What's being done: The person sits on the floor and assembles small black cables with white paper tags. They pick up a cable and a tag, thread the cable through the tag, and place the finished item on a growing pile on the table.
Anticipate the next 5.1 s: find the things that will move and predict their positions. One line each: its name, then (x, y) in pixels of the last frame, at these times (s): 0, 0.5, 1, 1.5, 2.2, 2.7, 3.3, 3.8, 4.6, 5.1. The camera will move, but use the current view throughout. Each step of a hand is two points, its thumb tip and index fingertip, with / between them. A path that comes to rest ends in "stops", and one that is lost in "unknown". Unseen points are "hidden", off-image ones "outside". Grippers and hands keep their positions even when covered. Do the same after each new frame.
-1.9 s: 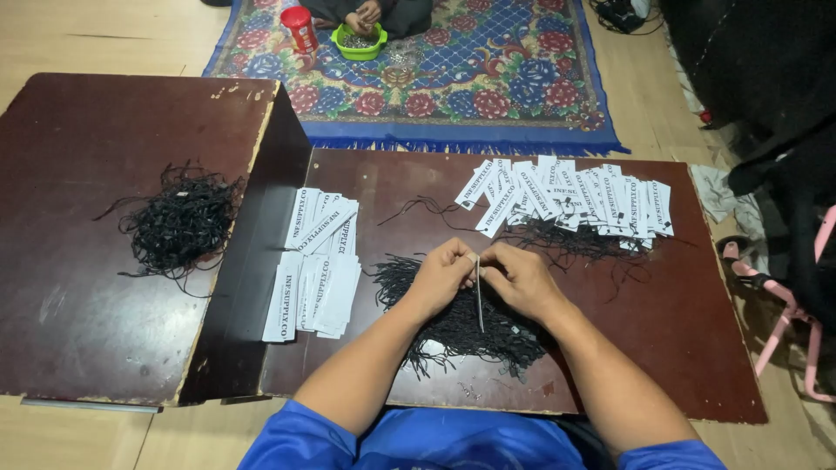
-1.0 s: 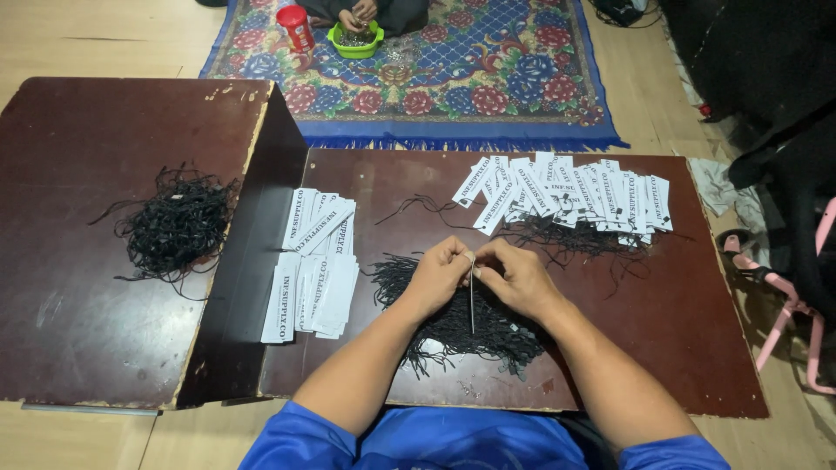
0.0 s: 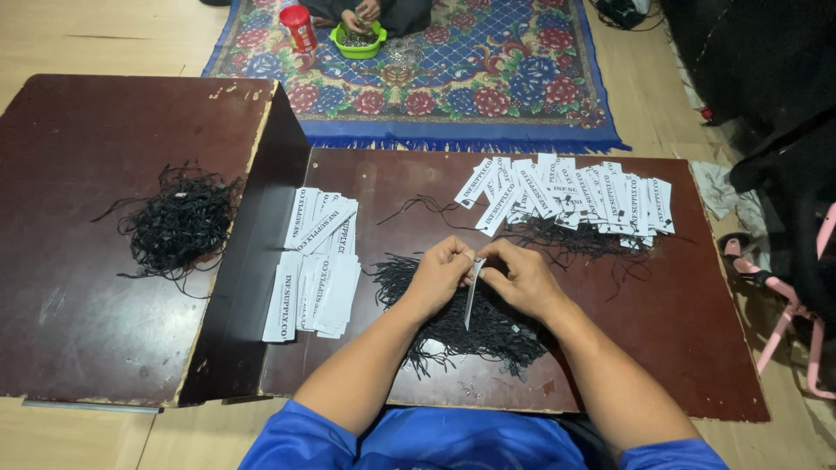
white paper tag: (472, 294) (467, 293) (456, 284) (466, 261) (529, 190) (549, 180) (607, 184) (620, 192) stops
thin black cord: (475, 261) (474, 259) (473, 258) (466, 248) (486, 232) (525, 230) (617, 234) hidden hidden hidden
left hand: (472, 254)/(474, 260) (469, 249)/(472, 255) (457, 239)/(458, 244) (449, 234)/(447, 240) (440, 230)/(437, 235) (453, 240)/(450, 243) (459, 244)/(457, 246) (457, 243)/(457, 245) (459, 246)/(459, 249) (460, 250)/(461, 251)
right hand: (484, 270)/(481, 256) (484, 273)/(482, 259) (487, 263)/(489, 262) (492, 254)/(495, 259) (542, 218)/(540, 222) (562, 212)/(563, 213) (632, 207)/(635, 197) (649, 199)/(645, 197) (509, 264)/(504, 261) (498, 278)/(503, 273)

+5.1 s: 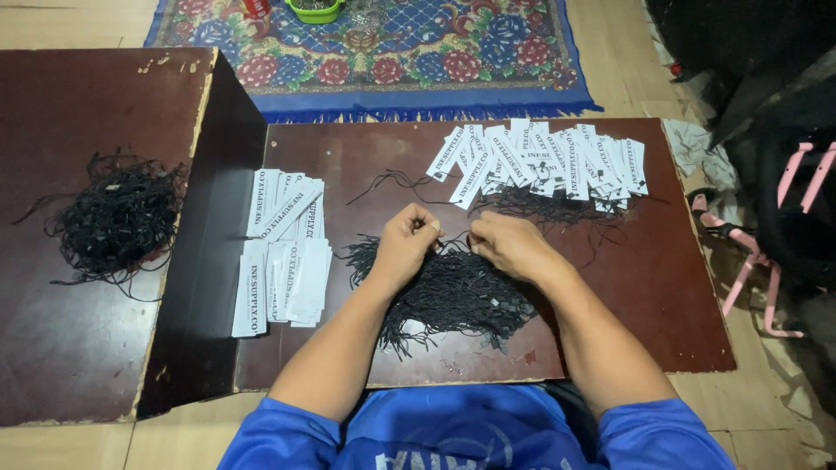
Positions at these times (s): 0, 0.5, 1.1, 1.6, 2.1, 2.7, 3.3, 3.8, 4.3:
thin black cord: (455, 236) (468, 236) (465, 219) (465, 216) (455, 234) (462, 224) (458, 218) (455, 236) (456, 235)
left hand: (434, 226)/(435, 228) (455, 249)/(457, 244) (448, 251)/(451, 245) (444, 238)/(444, 236) (455, 243)/(454, 242) (435, 225)/(438, 224) (437, 227)/(432, 235) (453, 240)/(450, 252) (456, 240)/(447, 251)
right hand: (475, 252)/(480, 247) (483, 230)/(477, 222) (498, 235)/(479, 221) (509, 240)/(496, 240) (460, 257)/(447, 239) (489, 244)/(492, 251) (478, 228)/(474, 220) (457, 251)/(455, 240) (457, 243)/(457, 244)

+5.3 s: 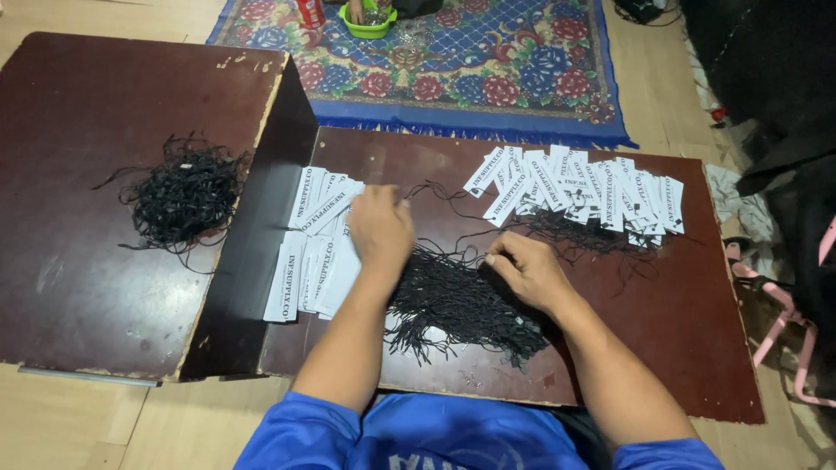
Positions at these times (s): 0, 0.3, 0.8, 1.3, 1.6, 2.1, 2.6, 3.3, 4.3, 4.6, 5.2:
white paper tag: (332, 209) (346, 191) (331, 187) (330, 190) (379, 198) (483, 236) (482, 256) (488, 253) (494, 251) (488, 246) (482, 266)
left hand: (404, 204)/(397, 193) (352, 205)/(337, 194) (338, 203)/(316, 194) (329, 200)/(319, 198) (373, 199)/(370, 209) (479, 242)/(486, 225) (484, 255)/(495, 239) (491, 253)/(496, 244) (485, 242)/(484, 241) (494, 256)/(497, 242) (489, 257)/(504, 250)
right hand: (490, 257)/(493, 260) (488, 257)/(491, 259) (491, 255)/(493, 257) (491, 254)/(493, 256) (492, 253)/(494, 255) (499, 244)/(498, 248) (505, 231)/(508, 235) (503, 235)/(503, 240) (517, 237)/(518, 241) (505, 234)/(506, 239) (499, 241)/(500, 245)

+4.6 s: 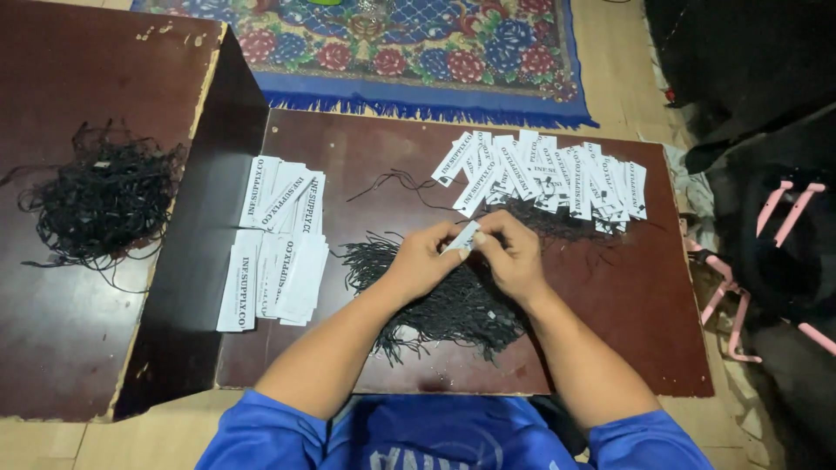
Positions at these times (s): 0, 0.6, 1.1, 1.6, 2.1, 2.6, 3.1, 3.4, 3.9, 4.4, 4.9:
white paper tag: (458, 245) (454, 266) stops
left hand: (465, 253)/(467, 238) (460, 255)/(475, 247) (457, 233)/(469, 232) (464, 241)/(470, 224) stops

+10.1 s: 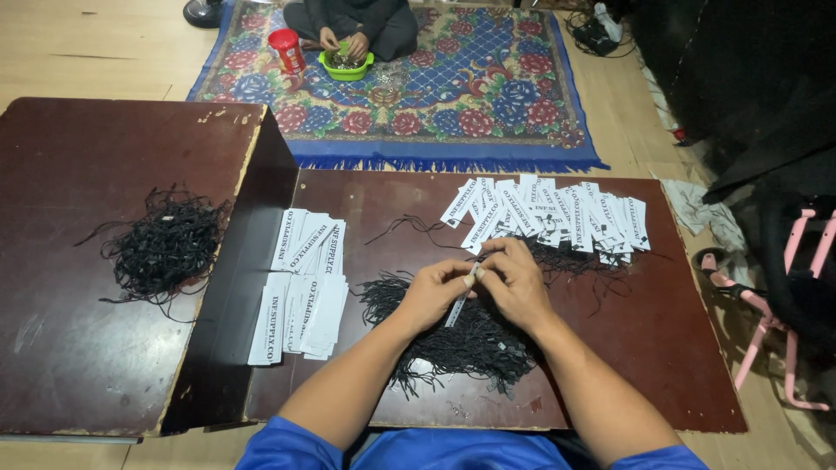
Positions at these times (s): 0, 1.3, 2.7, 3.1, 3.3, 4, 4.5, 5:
left hand: (472, 278)/(479, 265) (469, 276)/(471, 277) stops

